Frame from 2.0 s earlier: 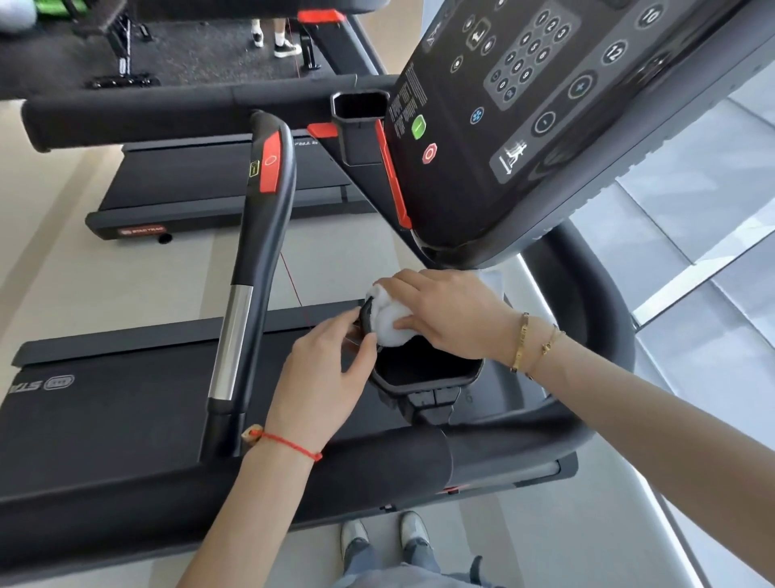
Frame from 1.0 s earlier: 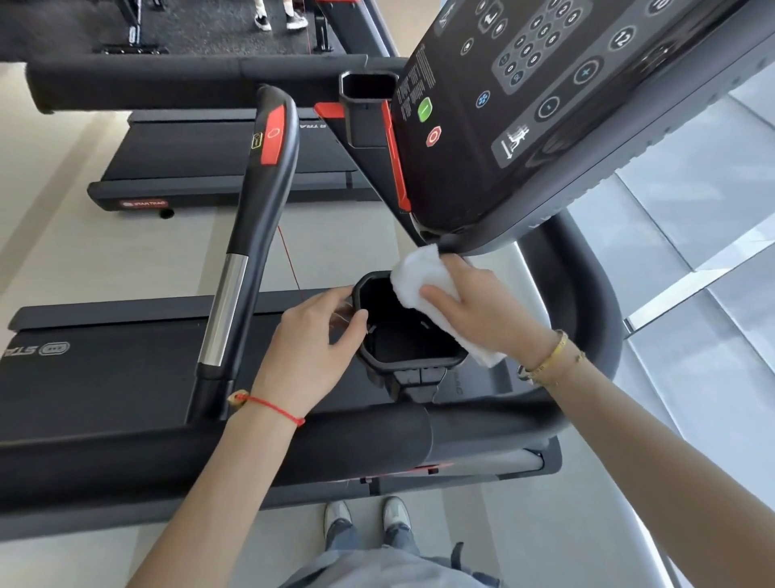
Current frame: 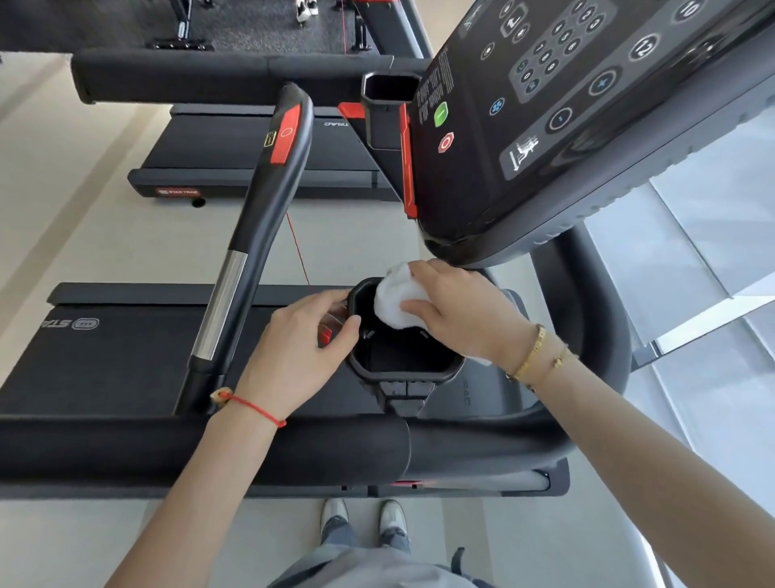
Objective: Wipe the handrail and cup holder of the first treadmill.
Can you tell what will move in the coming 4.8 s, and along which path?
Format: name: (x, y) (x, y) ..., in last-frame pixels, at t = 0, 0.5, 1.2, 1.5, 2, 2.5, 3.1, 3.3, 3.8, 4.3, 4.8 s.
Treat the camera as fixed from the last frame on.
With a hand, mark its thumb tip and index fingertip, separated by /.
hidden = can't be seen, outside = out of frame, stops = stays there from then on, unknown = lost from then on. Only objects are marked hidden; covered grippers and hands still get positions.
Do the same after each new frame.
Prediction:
white cleaning cloth: (400, 296) (417, 296) (383, 383) (369, 377) (455, 332) (437, 312) (374, 297) (391, 306) (390, 298) (414, 303) (426, 306)
right hand: (406, 297)/(410, 268) (421, 303)/(430, 263) (384, 401)/(386, 365) (365, 394)/(383, 367) (456, 354)/(476, 315) (431, 332)/(454, 283) (383, 297)/(363, 261) (399, 313)/(384, 266) (394, 307)/(386, 264) (416, 317)/(421, 261) (421, 324)/(442, 265)

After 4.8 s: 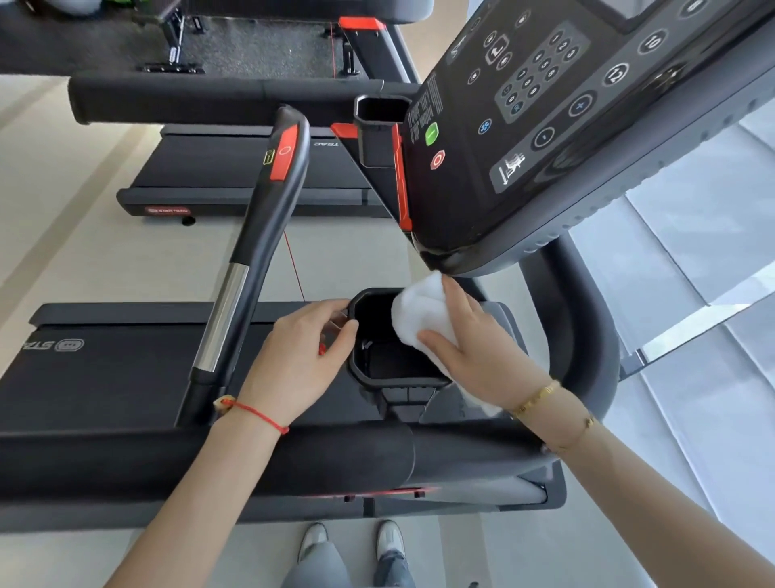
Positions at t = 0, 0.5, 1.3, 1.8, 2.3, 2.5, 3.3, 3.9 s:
white cleaning cloth: (425, 314) (397, 366) (366, 365) (444, 342) (427, 317) (406, 304) (381, 307) (401, 308)
right hand: (421, 331)/(439, 274) (401, 372)/(407, 348) (353, 379)/(391, 375) (435, 354)/(465, 332) (431, 334)/(433, 294) (414, 312)/(407, 277) (383, 308)/(369, 272) (407, 317)/(400, 265)

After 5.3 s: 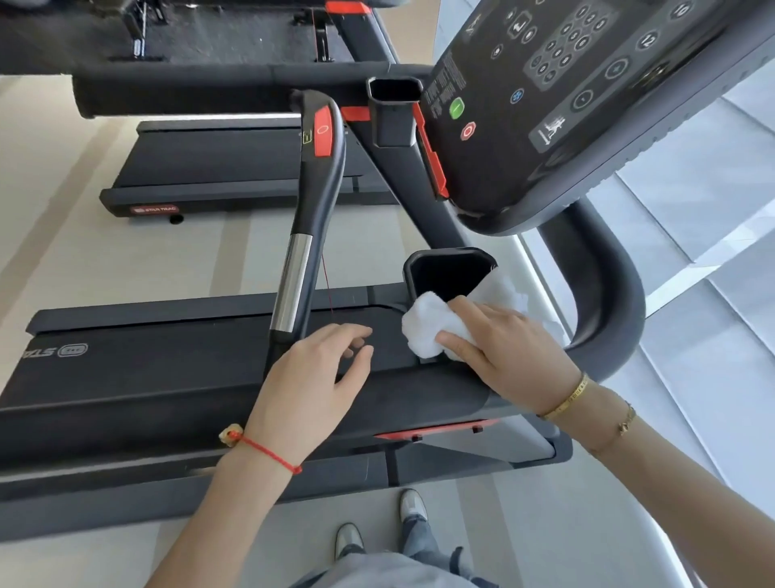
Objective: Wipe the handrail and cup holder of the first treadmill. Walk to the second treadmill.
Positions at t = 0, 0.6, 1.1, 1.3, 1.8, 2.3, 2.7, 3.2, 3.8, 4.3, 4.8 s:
white cleaning cloth: (434, 321) (394, 391) (377, 396) (365, 411) (321, 412) (99, 430) outside outside outside outside outside
left hand: (368, 346)/(374, 326) (332, 384)/(346, 369) (285, 388)/(297, 379) (285, 388)/(296, 378) (225, 397)/(234, 386) (36, 414)/(51, 402) outside outside outside outside unknown
right hand: (441, 335)/(455, 321) (388, 405)/(408, 372) (365, 405)/(379, 368) (352, 441)/(354, 368) (309, 435)/(313, 371) (73, 445)/(110, 391) outside outside outside outside outside

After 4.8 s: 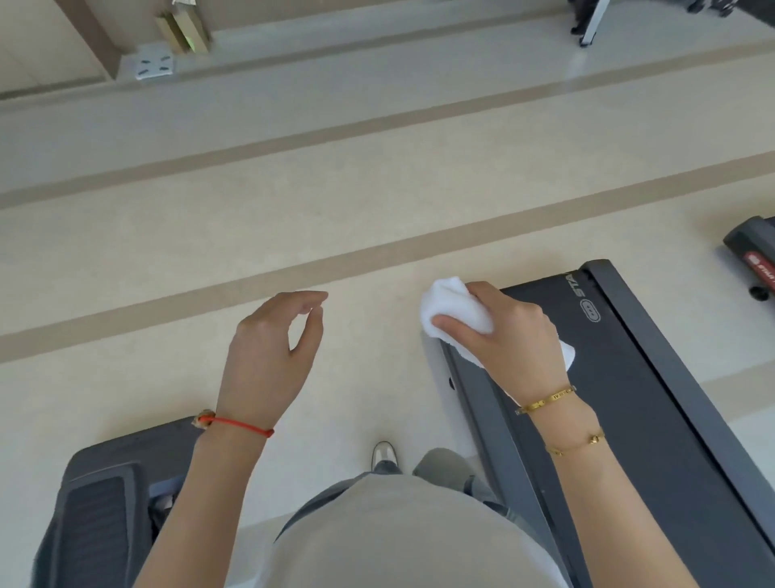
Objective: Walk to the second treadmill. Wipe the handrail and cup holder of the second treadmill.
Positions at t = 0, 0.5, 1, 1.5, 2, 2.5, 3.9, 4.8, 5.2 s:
white cleaning cloth: (457, 309) (457, 168) (480, 34) outside outside outside outside outside outside
left hand: (311, 314)/(321, 300) (344, 155)/(353, 152) (392, 28)/(399, 27) outside outside outside outside outside outside
right hand: (440, 318)/(462, 305) (440, 171)/(462, 170) (469, 35)/(485, 39) outside/(538, 0) outside/(607, 1) outside outside outside outside

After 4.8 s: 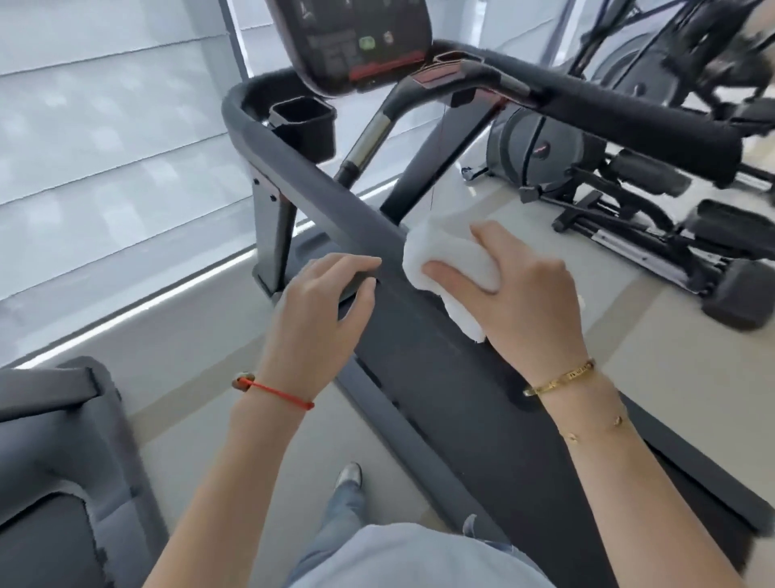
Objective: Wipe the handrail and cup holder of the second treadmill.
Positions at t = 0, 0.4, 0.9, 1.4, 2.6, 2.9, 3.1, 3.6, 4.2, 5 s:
white cleaning cloth: (454, 257) (421, 249) (464, 265) (473, 280) (524, 312) (515, 326) (537, 318) (474, 296) (356, 200) (307, 157)
left hand: (365, 282)/(376, 265) (379, 226)/(393, 219) (412, 239)/(425, 239) (419, 251)/(430, 256) (429, 253)/(441, 258) (444, 270)/(456, 276) (444, 269)/(454, 276) (435, 258)/(448, 257) (332, 181)/(343, 182) (282, 145)/(294, 151)
right hand: (431, 258)/(462, 243) (409, 247)/(435, 242) (460, 265)/(479, 301) (474, 277)/(480, 289) (518, 300)/(517, 322) (503, 321)/(518, 322) (522, 303)/(523, 327) (461, 295)/(488, 289) (341, 197)/(373, 197) (293, 146)/(323, 161)

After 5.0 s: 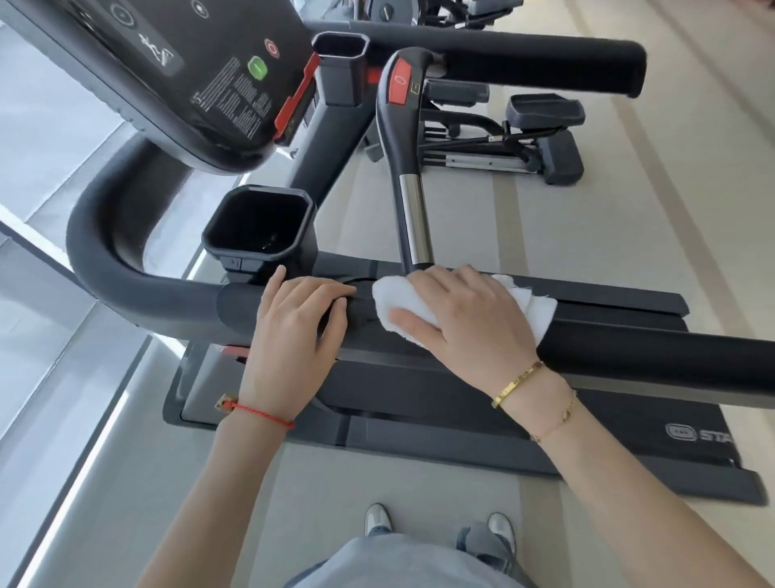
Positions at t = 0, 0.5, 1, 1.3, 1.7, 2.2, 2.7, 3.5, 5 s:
white cleaning cloth: (406, 301) (410, 297) (425, 302) (408, 314) (395, 307) (402, 325) (429, 321) (555, 319) outside
left hand: (333, 301)/(348, 296) (333, 301)/(348, 297) (334, 300)/(349, 297) (334, 302)/(349, 299) (334, 301)/(350, 298) (334, 304)/(349, 298) (332, 302)/(349, 299) (483, 317)/(491, 313) (743, 335)/(728, 341)
right hand: (396, 303)/(414, 287) (403, 297)/(427, 293) (419, 303)/(443, 298) (408, 320)/(424, 297) (389, 309)/(412, 301) (413, 332)/(411, 302) (437, 321)/(446, 303) (574, 303)/(575, 318) outside

